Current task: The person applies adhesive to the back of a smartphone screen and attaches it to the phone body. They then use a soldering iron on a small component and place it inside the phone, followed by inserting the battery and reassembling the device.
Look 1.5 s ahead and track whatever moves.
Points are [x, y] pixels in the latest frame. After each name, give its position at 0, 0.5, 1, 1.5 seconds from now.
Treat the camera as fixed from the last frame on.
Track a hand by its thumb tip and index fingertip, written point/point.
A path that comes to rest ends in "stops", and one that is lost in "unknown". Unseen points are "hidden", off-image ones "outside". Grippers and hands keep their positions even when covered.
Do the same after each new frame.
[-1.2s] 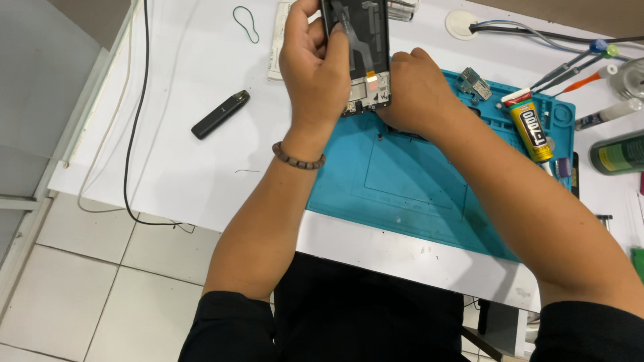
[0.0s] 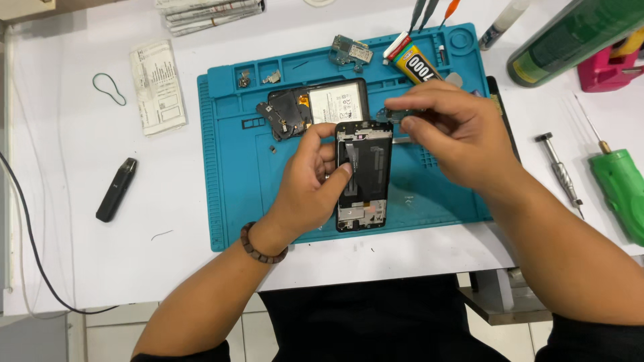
small blue-green circuit board: [396, 116] [405, 130] [390, 120] [382, 129]
right hand: [407, 120]/[392, 102] [416, 119]/[397, 116] [405, 122]/[398, 105] [399, 130]/[395, 119]

